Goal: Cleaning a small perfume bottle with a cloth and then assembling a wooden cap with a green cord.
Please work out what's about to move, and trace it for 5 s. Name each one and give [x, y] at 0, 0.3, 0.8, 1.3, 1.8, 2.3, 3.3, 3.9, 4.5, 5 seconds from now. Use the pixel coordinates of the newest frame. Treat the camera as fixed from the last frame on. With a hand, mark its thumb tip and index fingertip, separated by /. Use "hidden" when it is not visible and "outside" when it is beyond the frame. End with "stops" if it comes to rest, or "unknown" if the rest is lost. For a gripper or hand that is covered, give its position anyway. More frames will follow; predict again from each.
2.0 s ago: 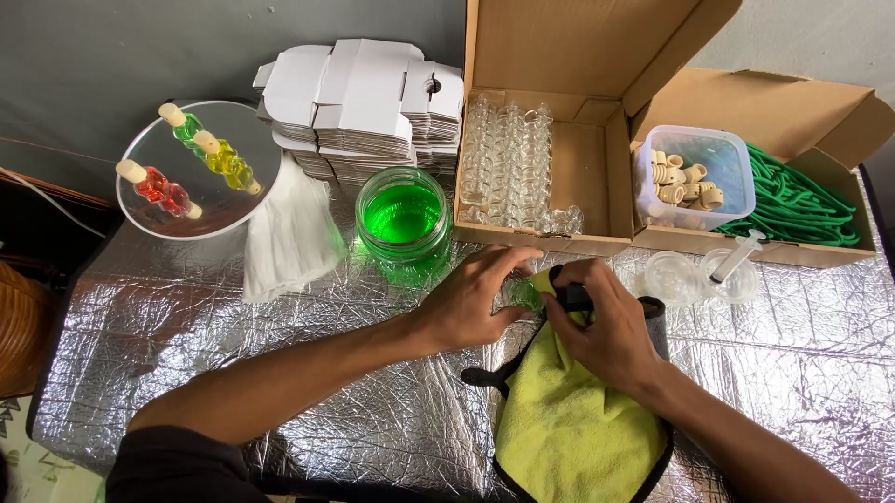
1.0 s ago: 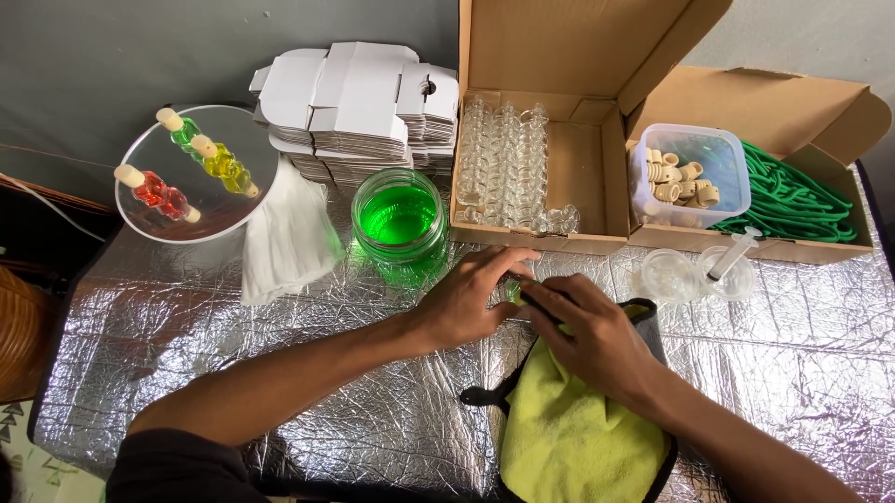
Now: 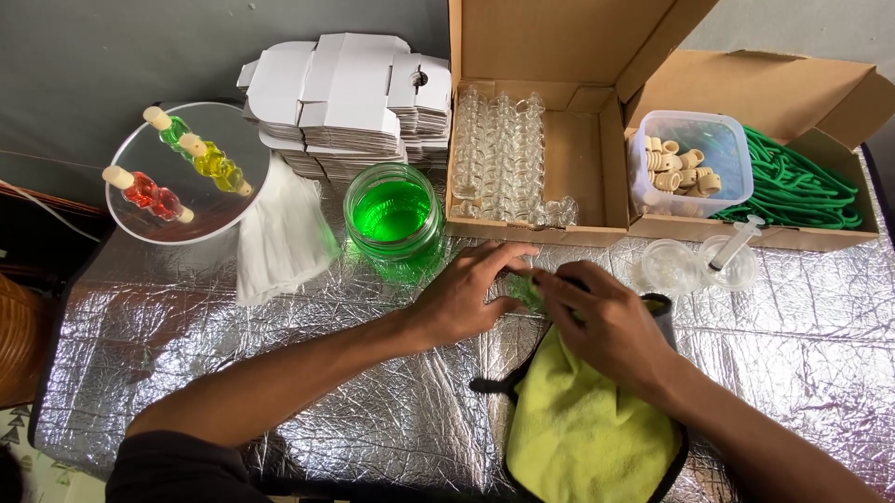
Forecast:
left hand: [520, 302]/[533, 249] [525, 302]/[536, 249] [528, 291]/[532, 247] [528, 304]/[534, 248] [529, 310]/[535, 250] [532, 310]/[531, 252] [525, 313]/[542, 256] [523, 310]/[550, 266] [526, 305]/[528, 250] [519, 303]/[533, 264]
right hand: [547, 300]/[536, 285] [555, 280]/[547, 263] [548, 296]/[540, 268] [546, 295]/[548, 266] [540, 304]/[529, 280] [555, 324]/[537, 311] [551, 302]/[533, 285] [548, 295]/[539, 286] [541, 320]/[524, 318] [533, 298]/[528, 284]

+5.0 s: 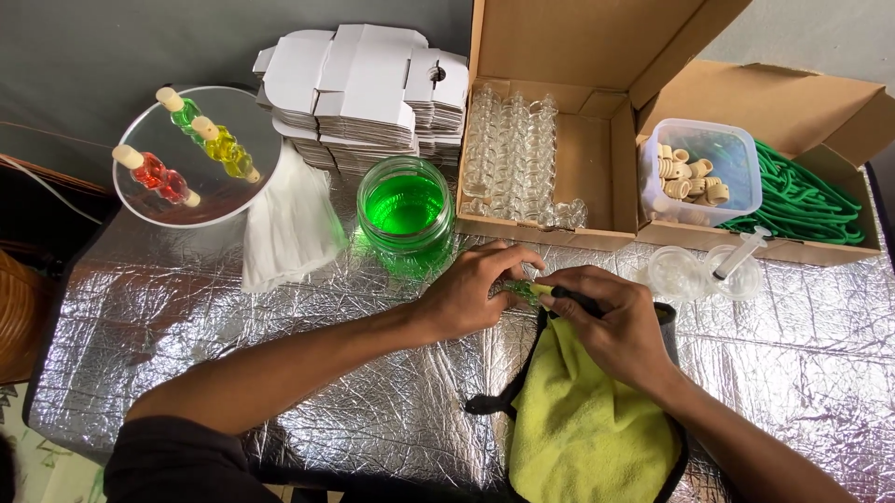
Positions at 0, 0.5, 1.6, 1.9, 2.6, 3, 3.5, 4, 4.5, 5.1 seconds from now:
left hand: [525, 302]/[541, 263] [527, 299]/[544, 262] [539, 311]/[543, 256] [528, 315]/[549, 261] [538, 309]/[536, 242] [531, 314]/[550, 256] [530, 296]/[545, 245] [537, 300]/[539, 273] [539, 306]/[541, 273] [543, 305]/[538, 269]
right hand: [542, 297]/[537, 283] [554, 277]/[541, 275] [567, 295]/[555, 284] [537, 298]/[544, 289] [547, 335]/[546, 330] [536, 320]/[528, 305] [544, 314]/[543, 315] [551, 302]/[539, 280] [550, 294]/[552, 277] [533, 311]/[530, 297]

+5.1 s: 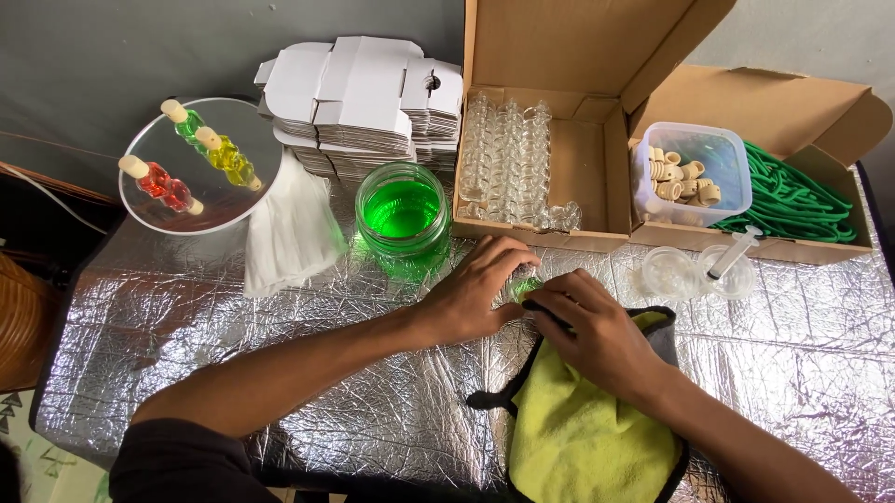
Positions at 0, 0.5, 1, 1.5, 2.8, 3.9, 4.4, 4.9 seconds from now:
left hand: [540, 306]/[535, 271] [544, 313]/[529, 272] [539, 312]/[534, 277] [538, 310]/[534, 276] [522, 298]/[525, 273] [524, 283]/[515, 288] [522, 279]/[519, 287] [525, 282]/[524, 288]
right hand: [530, 312]/[527, 298] [533, 301]/[529, 290] [563, 315]/[555, 305] [536, 320]/[534, 306] [564, 280]/[560, 262] [543, 310]/[522, 303] [563, 328]/[532, 332] [550, 297]/[525, 296]

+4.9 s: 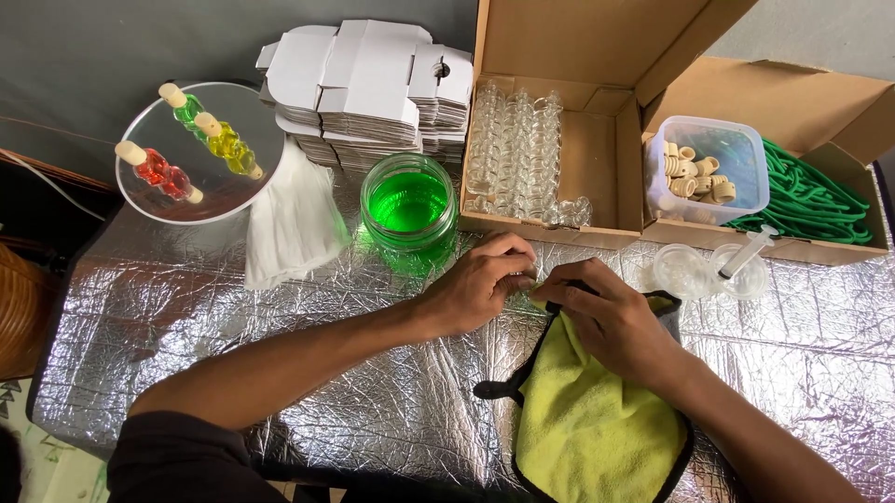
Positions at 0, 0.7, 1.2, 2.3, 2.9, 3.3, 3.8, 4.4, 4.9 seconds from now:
left hand: [532, 279]/[531, 285] [527, 286]/[535, 285] [533, 280]/[531, 281] [536, 279]/[533, 280] [525, 262]/[523, 269] [526, 259]/[523, 266] [541, 271]/[529, 271] [536, 269]/[530, 279] [532, 270]/[525, 279]
right hand: [560, 296]/[533, 294] [555, 304]/[535, 304] [556, 314]/[536, 315] [571, 292]/[549, 292] [558, 308]/[531, 309] [554, 315]/[535, 314] [568, 306]/[555, 305] [552, 304]/[542, 294] [545, 310]/[537, 298]

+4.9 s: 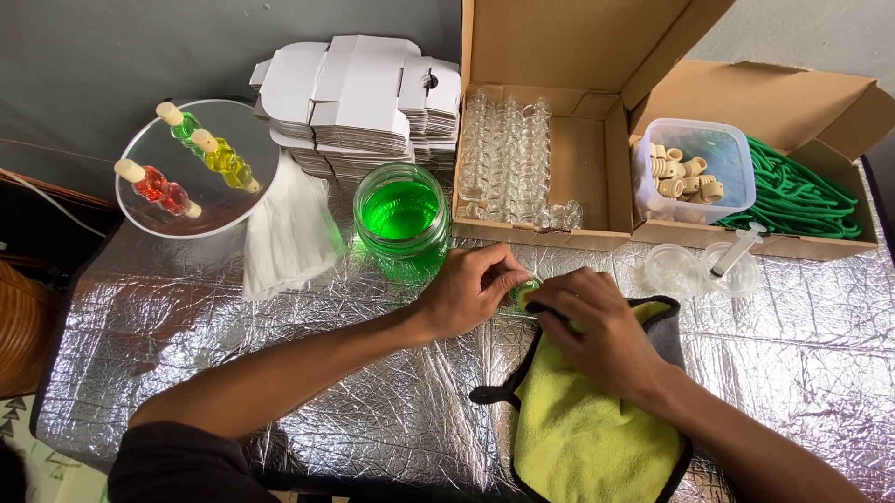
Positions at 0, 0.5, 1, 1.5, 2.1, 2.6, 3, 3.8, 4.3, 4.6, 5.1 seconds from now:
left hand: [524, 273]/[518, 282] [526, 272]/[520, 281] [520, 262]/[520, 267] [539, 319]/[548, 263] [532, 325]/[545, 247] [541, 331]/[548, 254] [516, 308]/[552, 245] [545, 343]/[543, 259] [535, 322]/[556, 262] [541, 309]/[537, 241] [534, 331]/[542, 256]
right hand: [538, 312]/[530, 300] [541, 307]/[533, 296] [568, 284]/[559, 275] [567, 286]/[563, 277] [542, 322]/[512, 302] [545, 308]/[537, 280] [545, 307]/[536, 283] [542, 311]/[544, 287] [542, 311]/[538, 288] [543, 308]/[543, 285] [549, 289]/[560, 276]

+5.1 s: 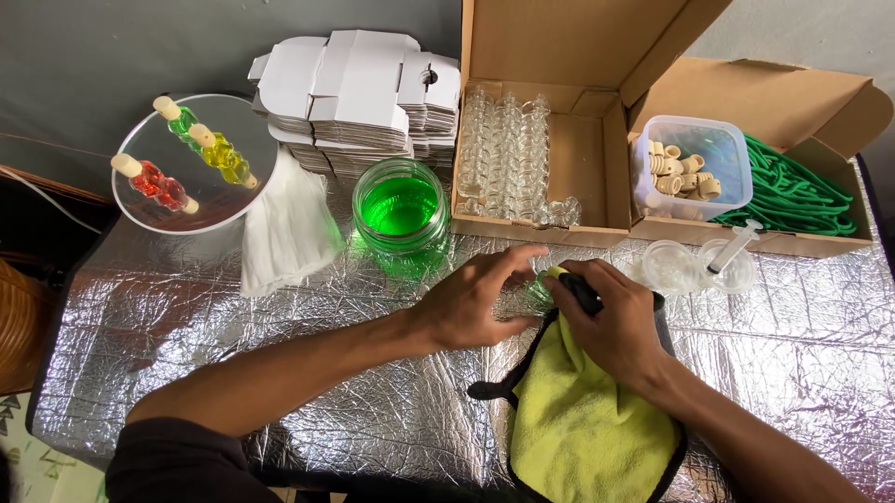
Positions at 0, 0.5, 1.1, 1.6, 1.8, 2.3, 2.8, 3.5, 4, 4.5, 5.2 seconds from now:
small glass perfume bottle with green liquid: [538, 286] [522, 296] [528, 293] [534, 273] [538, 276] [531, 277] [530, 276] [525, 269] [532, 278] [528, 274] [534, 294]
left hand: [533, 325]/[541, 251] [538, 325]/[546, 259] [528, 311]/[551, 254] [527, 282]/[538, 221] [527, 291]/[541, 234] [521, 292]/[536, 240] [524, 291]/[530, 241] [517, 281]/[515, 230] [529, 290]/[528, 234] [522, 286]/[520, 232] [520, 302]/[530, 252]
right hand: [548, 284]/[558, 271] [533, 301]/[545, 295] [538, 299]/[543, 284] [569, 272]/[562, 253] [553, 277]/[545, 272] [544, 284]/[533, 287] [545, 287]/[536, 291] [554, 297]/[538, 288] [569, 276]/[565, 268] [563, 286]/[549, 267] [558, 293]/[544, 289]

